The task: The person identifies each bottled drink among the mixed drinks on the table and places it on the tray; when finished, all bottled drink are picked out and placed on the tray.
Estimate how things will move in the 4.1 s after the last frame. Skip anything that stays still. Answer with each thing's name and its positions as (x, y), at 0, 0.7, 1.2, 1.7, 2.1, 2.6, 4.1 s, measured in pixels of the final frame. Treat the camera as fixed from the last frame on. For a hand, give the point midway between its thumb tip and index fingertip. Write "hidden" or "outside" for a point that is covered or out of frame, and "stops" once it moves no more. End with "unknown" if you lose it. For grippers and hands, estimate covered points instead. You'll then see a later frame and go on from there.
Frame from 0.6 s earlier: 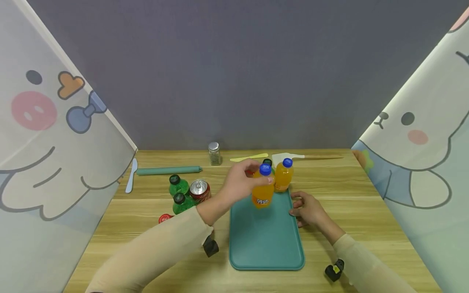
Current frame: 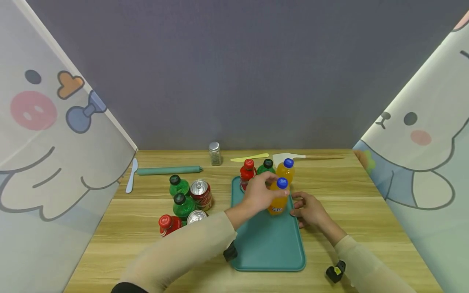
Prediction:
left hand: (286, 187) (291, 191) (291, 193) (286, 195) (262, 188) (213, 179) (171, 184)

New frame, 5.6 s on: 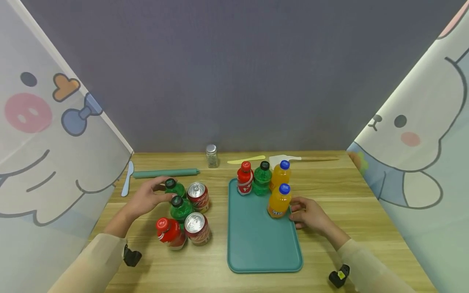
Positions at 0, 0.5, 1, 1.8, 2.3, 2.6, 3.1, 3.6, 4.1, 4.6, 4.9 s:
green soda bottle with black cap: (175, 190) (169, 191) (156, 193) (145, 193) (187, 195) (216, 194) (240, 196) (249, 200) (253, 203) stops
left hand: (172, 191) (162, 190) (145, 189) (129, 186) (178, 186) (211, 187) (243, 190) (253, 194) (259, 195) stops

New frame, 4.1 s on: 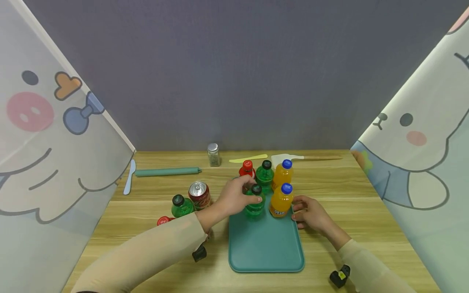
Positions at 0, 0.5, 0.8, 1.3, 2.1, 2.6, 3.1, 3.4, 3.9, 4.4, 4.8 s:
red cola bottle with red cap: (165, 221) (165, 221) (165, 221) (165, 221) (165, 221) (165, 221) (165, 221) (165, 221) (165, 221) (172, 231) (171, 232)
left hand: (260, 195) (262, 197) (261, 196) (260, 197) (237, 192) (202, 190) (170, 201) (163, 213) (163, 231) (167, 234) (168, 233)

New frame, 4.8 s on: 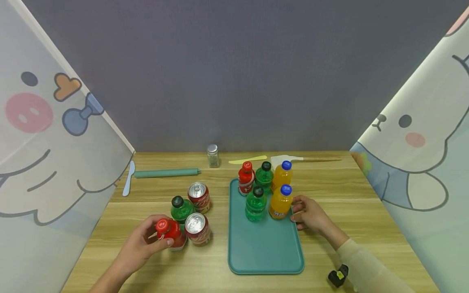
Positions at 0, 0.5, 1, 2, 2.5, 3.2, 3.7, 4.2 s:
red cola bottle with red cap: (171, 234) (170, 238) (172, 245) (215, 241) (235, 233) (246, 226) stops
left hand: (167, 235) (165, 240) (167, 247) (215, 243) (238, 231) (250, 225) stops

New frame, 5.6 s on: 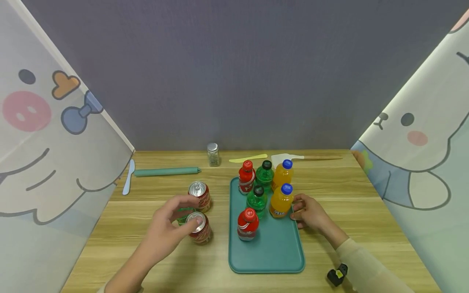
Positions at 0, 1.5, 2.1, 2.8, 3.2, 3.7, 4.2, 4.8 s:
green soda bottle with black cap: (182, 214) (182, 214) (181, 210) (173, 218) (169, 226) (165, 228) (191, 231) (242, 239)
left hand: (197, 215) (176, 208) (179, 213) (169, 220) (161, 227) (158, 230) (186, 232) (245, 245)

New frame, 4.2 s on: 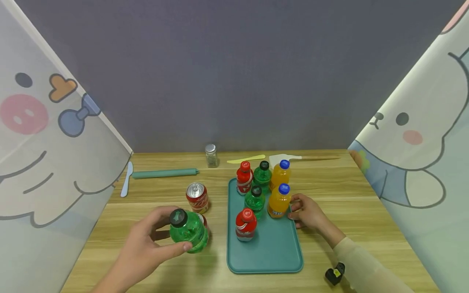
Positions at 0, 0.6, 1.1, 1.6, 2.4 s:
green soda bottle with black cap: (188, 230) (240, 239) (273, 241) (286, 239) (289, 234)
left hand: (184, 233) (242, 245) (278, 246) (293, 242) (296, 236)

